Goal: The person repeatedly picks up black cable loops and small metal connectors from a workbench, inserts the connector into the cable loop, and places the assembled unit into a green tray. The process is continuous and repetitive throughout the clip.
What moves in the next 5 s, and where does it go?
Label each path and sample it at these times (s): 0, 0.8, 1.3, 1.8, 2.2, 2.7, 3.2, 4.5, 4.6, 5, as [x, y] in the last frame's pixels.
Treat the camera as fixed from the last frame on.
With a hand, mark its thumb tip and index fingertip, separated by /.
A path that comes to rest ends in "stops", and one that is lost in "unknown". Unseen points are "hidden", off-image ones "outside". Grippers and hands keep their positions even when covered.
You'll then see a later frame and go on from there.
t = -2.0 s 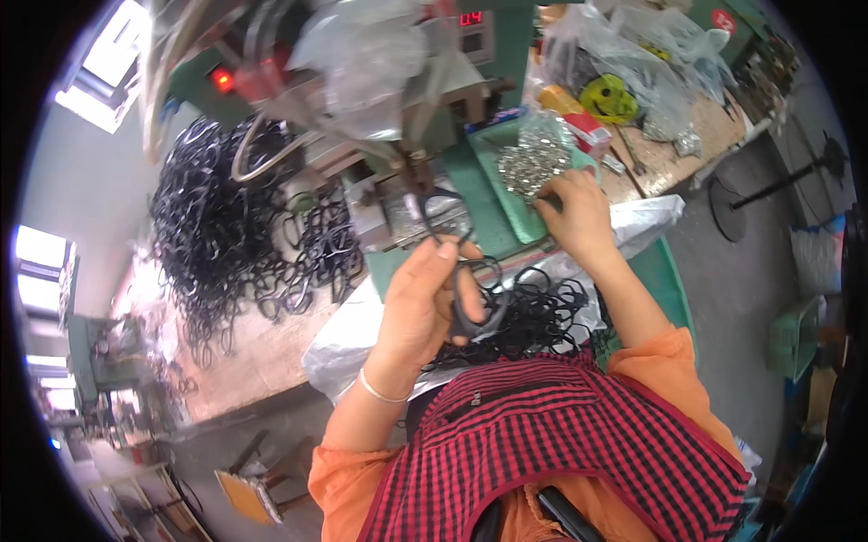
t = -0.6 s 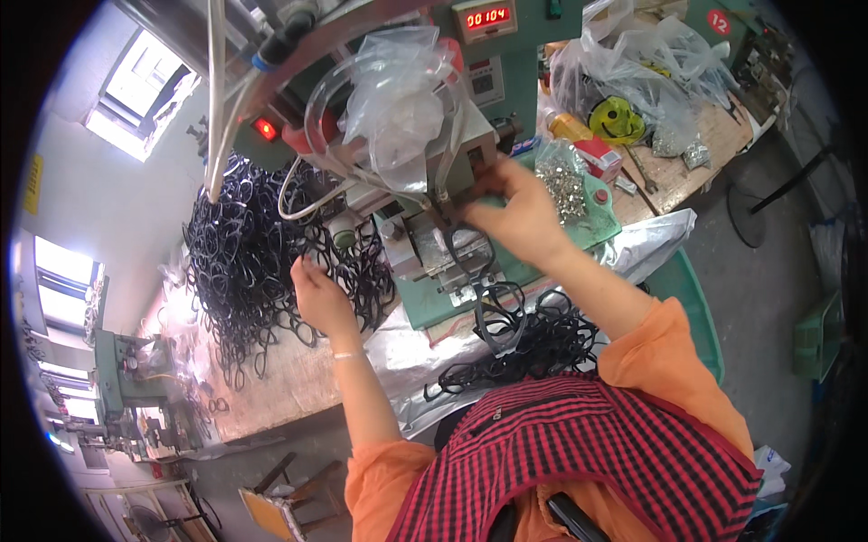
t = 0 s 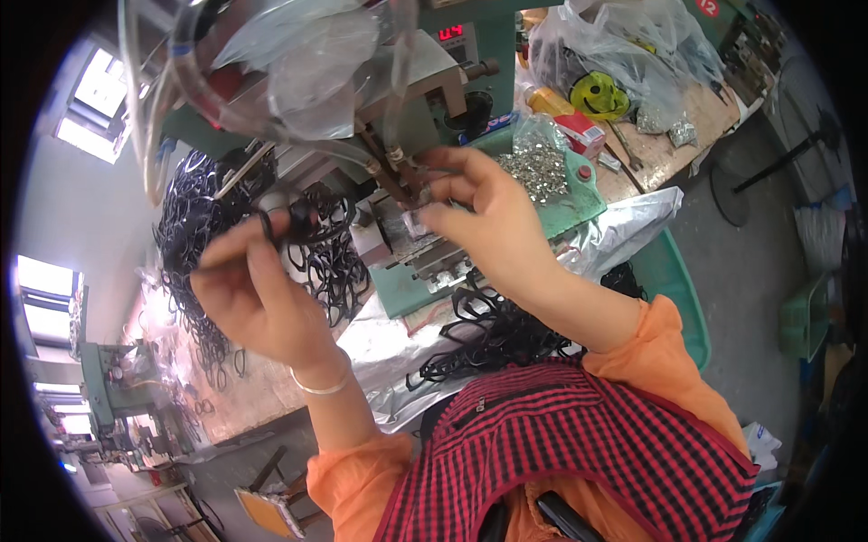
black eyeglass frame: [282, 225] [467, 280] [461, 273] [461, 273] [461, 273] hidden hidden hidden hidden hidden
black eyeglass frame: hidden hidden hidden hidden [296, 290] [286, 227] [461, 266] stops
black eyeglass frame: hidden hidden hidden hidden hidden hidden hidden hidden [271, 275] [317, 287]
left hand: [255, 241]/[237, 239] [466, 305]/[469, 287] [312, 280]/[306, 285] [279, 306]/[278, 312] [306, 289]/[308, 290] [274, 245]/[244, 234] [450, 284]/[461, 275] [270, 269]/[269, 278] [262, 263]/[268, 269] [317, 281]/[314, 277]
right hand: [425, 218]/[423, 164] [550, 202]/[554, 195] [531, 187]/[530, 178] [581, 212]/[580, 199] [438, 200]/[440, 162] [425, 216]/[428, 159] [554, 203]/[553, 189] [571, 212]/[569, 202] [540, 217]/[535, 203] [434, 191]/[439, 140]

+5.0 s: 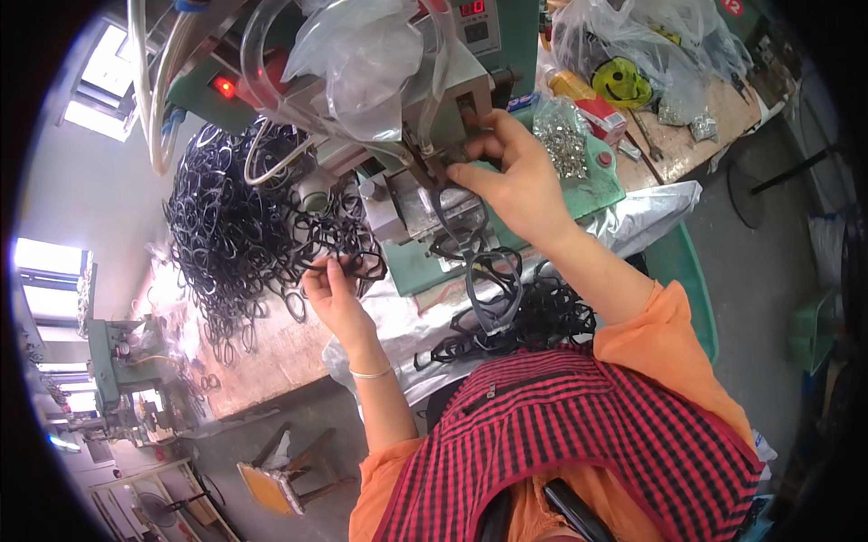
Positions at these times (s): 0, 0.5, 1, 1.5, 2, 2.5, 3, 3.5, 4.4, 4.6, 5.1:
black eyeglass frame: [330, 268] [300, 233] [475, 255] [484, 254] [475, 256] [475, 256] [475, 256] hidden hidden hidden hidden
black eyeglass frame: hidden hidden hidden hidden hidden [314, 212] [322, 261] [313, 227] [484, 259] [476, 259] [476, 259]
left hand: [330, 262]/[328, 258] [295, 242]/[286, 228] [474, 274]/[478, 265] [492, 317]/[491, 292] [303, 195]/[297, 196] [323, 209]/[318, 204] [303, 262]/[303, 245] [304, 250]/[286, 220] [487, 293]/[471, 267] [297, 307]/[290, 289] [307, 226]/[303, 233]
right hand: [453, 175]/[460, 125] [448, 219]/[455, 143] [584, 162]/[575, 149] [572, 187]/[576, 185] [546, 180]/[543, 170] [574, 210]/[573, 199] [457, 181]/[463, 139] [442, 200]/[443, 144] [564, 197]/[568, 193] [573, 176]/[578, 170] [558, 206]/[562, 200]

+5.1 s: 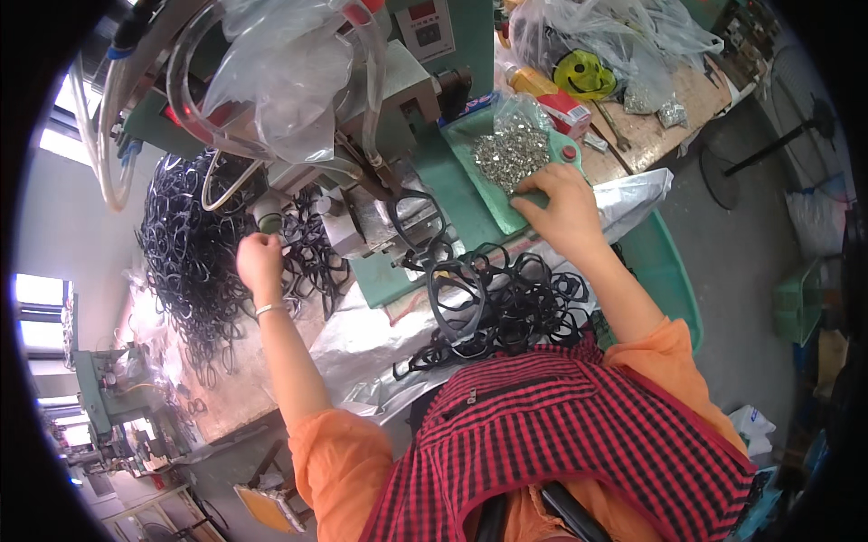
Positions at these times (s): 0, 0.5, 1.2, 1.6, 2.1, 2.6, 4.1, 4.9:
black eyeglass frame: hidden [255, 278] [240, 215] [411, 271] [443, 256] [451, 254] hidden hidden
black eyeglass frame: hidden hidden hidden hidden hidden hidden [247, 274] [440, 258]
left hand: [275, 238]/[272, 245] [259, 274]/[259, 280] [217, 234]/[200, 223] [416, 286]/[395, 298] [439, 265]/[438, 270] [338, 336]/[329, 335] [232, 291]/[210, 275] [438, 268]/[436, 269]
right hand: [524, 200]/[528, 194] [543, 173]/[541, 164] [388, 199]/[397, 150] [493, 194]/[473, 172] [547, 192]/[543, 181] [553, 184]/[553, 178] [402, 195]/[398, 140] [519, 190]/[524, 183]

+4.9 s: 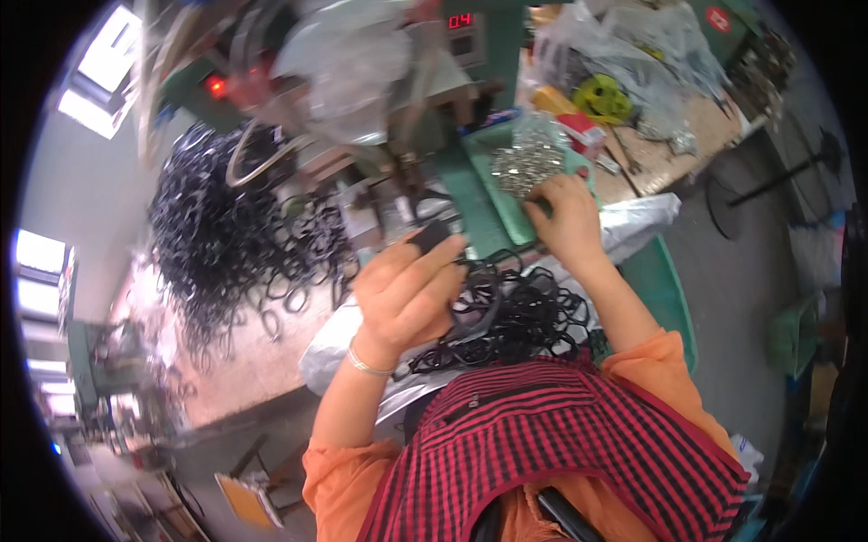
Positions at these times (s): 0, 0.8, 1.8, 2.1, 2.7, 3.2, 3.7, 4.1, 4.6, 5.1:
black eyeglass frame: hidden hidden [260, 259] [248, 193] [260, 219] [458, 254] [454, 257] stops
left hand: [453, 269]/[452, 269] [278, 277]/[267, 267] [255, 262]/[270, 244] [259, 193]/[269, 165] [257, 235]/[282, 197] [433, 239]/[474, 256] [430, 239]/[469, 255] [499, 354]/[493, 307] [329, 237]/[318, 244] [251, 251]/[254, 259]
right hand: [532, 203]/[537, 197] [541, 205]/[545, 200] [435, 189]/[441, 153] [426, 201]/[426, 152] [426, 214]/[414, 191] [541, 205]/[526, 194] [544, 204]/[548, 196] [560, 184]/[562, 179] [569, 186]/[567, 176] [453, 177]/[451, 142]

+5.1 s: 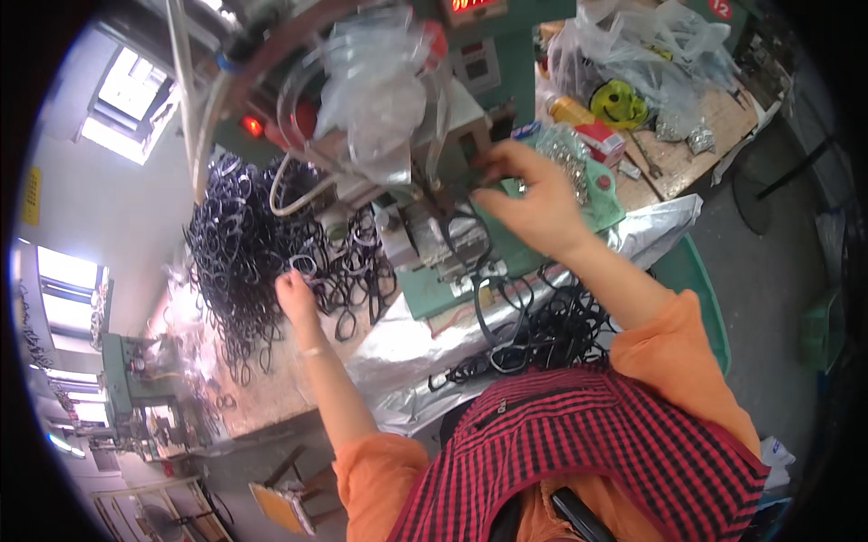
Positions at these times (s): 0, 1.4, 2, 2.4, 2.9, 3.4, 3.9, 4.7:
black eyeglass frame: [297, 267] [485, 274] [487, 275] [487, 275] [487, 275] hidden hidden hidden
black eyeglass frame: hidden hidden hidden hidden [303, 259] [314, 223] [484, 275] [488, 273]
left hand: [293, 269]/[296, 277] [483, 293]/[481, 289] [300, 282]/[306, 264] [257, 269]/[253, 269] [316, 268]/[313, 272] [297, 245]/[282, 226] [484, 285]/[486, 285] [337, 319]/[328, 305]
right hand: [480, 197]/[477, 165] [560, 213]/[564, 210] [577, 206]/[578, 201] [575, 210]/[579, 207] [510, 205]/[505, 189] [447, 217]/[450, 169] [569, 217]/[555, 203] [571, 210]/[574, 207]

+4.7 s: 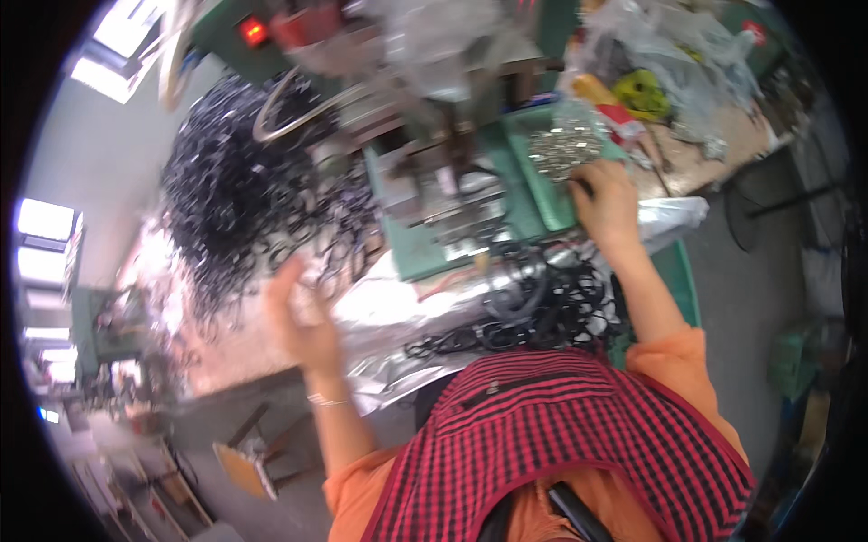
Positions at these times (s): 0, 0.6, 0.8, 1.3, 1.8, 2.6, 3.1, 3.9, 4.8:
black eyeglass frame: hidden hidden hidden [264, 238] [345, 276] [478, 252] [492, 238] stops
left hand: [309, 280]/[300, 263] [226, 241]/[228, 238] [251, 249]/[251, 254] [253, 250]/[256, 239] [327, 286]/[316, 268] [470, 269]/[474, 262] [485, 248]/[489, 248] [298, 223]/[313, 212] [291, 229]/[295, 217]
right hand: [576, 185]/[579, 181] [563, 183]/[569, 180] [569, 176]/[575, 175] [580, 178]/[580, 170] [458, 176]/[475, 146] [585, 186]/[580, 167] [585, 196]/[586, 186] [576, 170]/[575, 161] [471, 169]/[481, 130]

